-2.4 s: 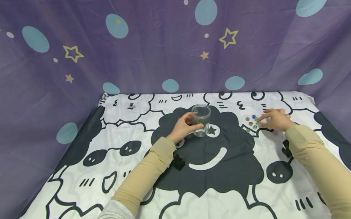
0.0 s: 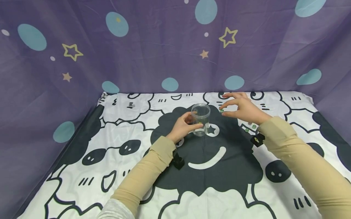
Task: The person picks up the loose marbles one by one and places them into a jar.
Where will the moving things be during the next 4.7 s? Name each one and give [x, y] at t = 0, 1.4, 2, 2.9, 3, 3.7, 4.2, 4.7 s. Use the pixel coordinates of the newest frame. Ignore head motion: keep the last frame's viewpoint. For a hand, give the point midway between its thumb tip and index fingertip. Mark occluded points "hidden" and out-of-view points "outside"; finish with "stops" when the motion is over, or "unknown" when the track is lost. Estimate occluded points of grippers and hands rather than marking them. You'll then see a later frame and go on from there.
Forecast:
yellow-green glass marble: [221, 111] [206, 106] [204, 125] stops
right hand: [218, 113] [201, 107] [209, 108] [227, 105] [229, 105] [242, 106] [249, 115] [252, 122]

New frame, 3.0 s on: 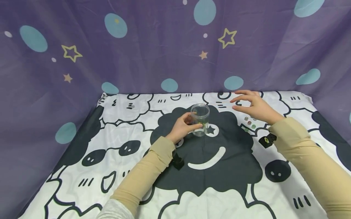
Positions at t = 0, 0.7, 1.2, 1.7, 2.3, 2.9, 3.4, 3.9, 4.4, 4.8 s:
right hand: [228, 106] [242, 106] [248, 115] [251, 122] [252, 126] [250, 128] [250, 128] [251, 128] [251, 127] [249, 125]

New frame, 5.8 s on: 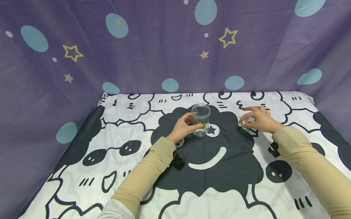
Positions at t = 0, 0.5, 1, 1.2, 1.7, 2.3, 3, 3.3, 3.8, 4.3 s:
green glass marble: [241, 124] [232, 124] [228, 122] [226, 120] [220, 116] [209, 110] hidden hidden hidden hidden
right hand: [237, 125] [228, 125] [224, 124] [223, 122] [217, 117] [205, 112] [209, 109] [215, 111] [223, 113] [230, 116]

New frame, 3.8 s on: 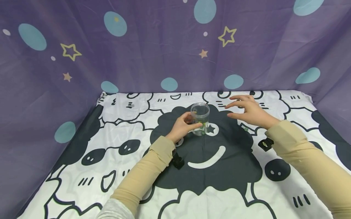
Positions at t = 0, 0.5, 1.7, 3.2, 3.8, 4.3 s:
right hand: [223, 112] [230, 115] [244, 125] [242, 131] stops

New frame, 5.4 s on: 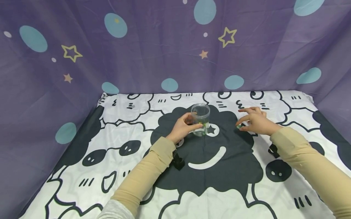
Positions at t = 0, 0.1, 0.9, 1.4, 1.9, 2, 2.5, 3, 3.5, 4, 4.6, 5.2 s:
green glass marble: [239, 127] [238, 127] [231, 124] [227, 122] [223, 119] [223, 117] [219, 110] [210, 106] hidden hidden hidden hidden
right hand: [235, 128] [234, 128] [227, 125] [223, 124] [220, 120] [219, 119] [215, 111] [207, 108] [202, 105] [212, 108] [221, 110] [230, 112]

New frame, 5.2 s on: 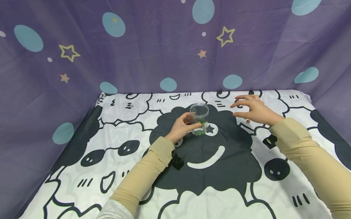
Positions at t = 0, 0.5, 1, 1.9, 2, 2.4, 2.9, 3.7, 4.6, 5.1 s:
right hand: [228, 112] [233, 117] [240, 119] [244, 120] [244, 121] [245, 122] [244, 123] [244, 123] [244, 124] [241, 122]

